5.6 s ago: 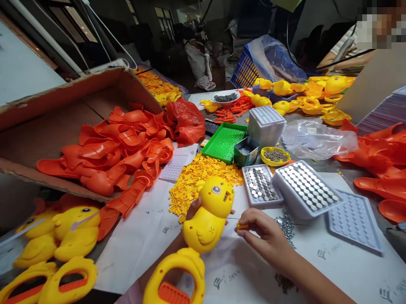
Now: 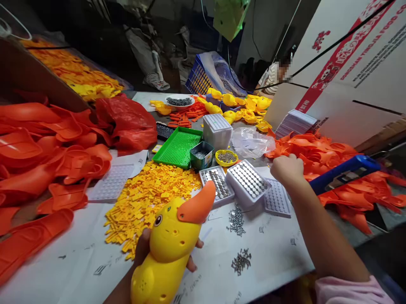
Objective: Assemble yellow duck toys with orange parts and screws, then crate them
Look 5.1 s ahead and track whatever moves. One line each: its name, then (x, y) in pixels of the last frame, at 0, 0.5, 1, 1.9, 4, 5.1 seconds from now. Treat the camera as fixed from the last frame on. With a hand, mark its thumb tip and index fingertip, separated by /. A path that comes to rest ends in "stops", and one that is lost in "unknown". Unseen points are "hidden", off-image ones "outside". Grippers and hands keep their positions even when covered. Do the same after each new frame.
yellow duck toy with ring handle: (159, 269) (166, 273) (176, 277) (191, 264) (129, 247) (156, 240)
orange lower beak piece: (198, 205) (205, 202) (216, 214) hidden (149, 169) (161, 180)
orange upper beak piece: hidden hidden (202, 194) (201, 196) (109, 170) (141, 180)
left hand: (182, 224)/(206, 227) (155, 224)/(193, 221) (180, 237)/(197, 220) (202, 254)/(187, 212) (101, 220)/(152, 187) (151, 211)/(154, 198)
right hand: (270, 166)/(271, 168) (277, 166)/(274, 168) (204, 200)/(202, 178) (191, 201)/(195, 189) (188, 269)/(185, 269) (200, 282)/(195, 294)

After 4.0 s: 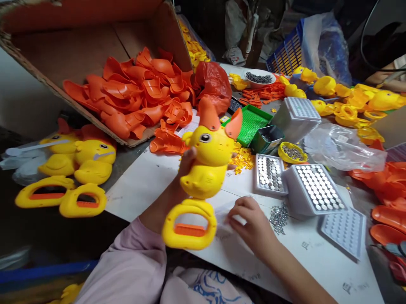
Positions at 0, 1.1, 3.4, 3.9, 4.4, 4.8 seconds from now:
yellow duck toy with ring handle: (203, 177) (217, 185) (232, 221) (247, 233) (288, 226) (244, 199)
orange lower beak piece: (234, 125) (236, 141) (263, 171) (278, 174) (287, 171) (297, 167)
orange upper beak piece: (208, 114) (221, 134) (247, 163) (257, 170) (300, 159) (276, 150)
small white plastic spoon: hidden (239, 203) hidden (246, 223) (317, 216) (254, 178)
left hand: (198, 148)/(225, 143) (223, 160)/(222, 153) unknown
right hand: (228, 220)/(226, 218) (231, 236)/(225, 240) (265, 201)/(269, 178) (270, 204)/(266, 177) (317, 204)/(312, 203) (269, 185)/(275, 168)

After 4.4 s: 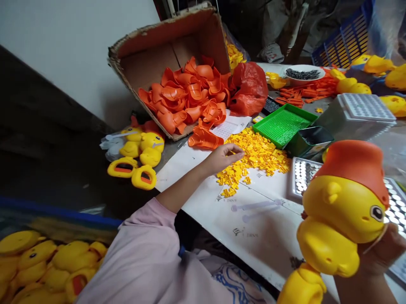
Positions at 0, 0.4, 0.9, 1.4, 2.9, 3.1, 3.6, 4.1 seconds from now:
yellow duck toy with ring handle: (330, 241) (277, 199) (177, 183) (168, 174) (172, 168) stops
orange lower beak piece: (334, 178) (350, 174) (203, 152) (192, 143) stops
orange upper beak piece: (355, 166) (322, 152) (182, 148) (172, 142) (178, 137) stops
small white plastic spoon: (377, 239) (290, 179) (172, 167) (162, 160) (162, 155) stops
left hand: (246, 157)/(244, 155) (247, 217)/(252, 206) (169, 203)/(175, 199) (160, 190)/(151, 195) (268, 179)/(265, 176) (294, 181)/(292, 179) (283, 184)/(281, 175) (277, 179)/(277, 174)
right hand: (378, 222)/(370, 219) (312, 187)/(320, 170) (247, 196)/(263, 175) (245, 203)/(251, 186) (255, 237)/(249, 232) (264, 219)/(263, 213) (261, 208)/(256, 207) (262, 212)/(259, 213)

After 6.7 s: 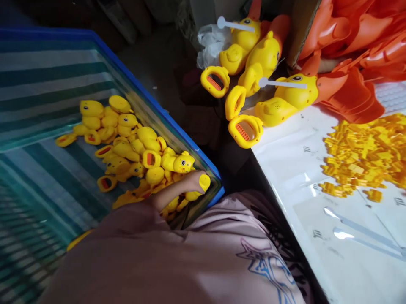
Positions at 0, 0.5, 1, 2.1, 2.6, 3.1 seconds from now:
yellow duck toy with ring handle: (202, 184) (262, 212) (398, 243) hidden hidden hidden
left hand: (205, 194)/(207, 176) (288, 183)/(293, 161) outside unknown

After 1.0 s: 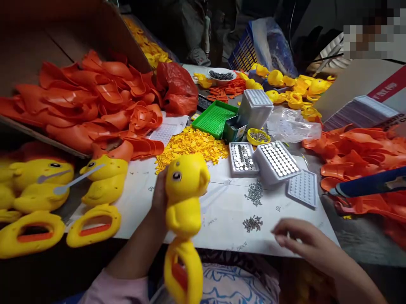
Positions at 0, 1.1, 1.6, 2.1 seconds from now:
right hand: (272, 241)/(272, 242) (239, 171)/(238, 174) (237, 180)/(236, 184) (246, 172)/(242, 175)

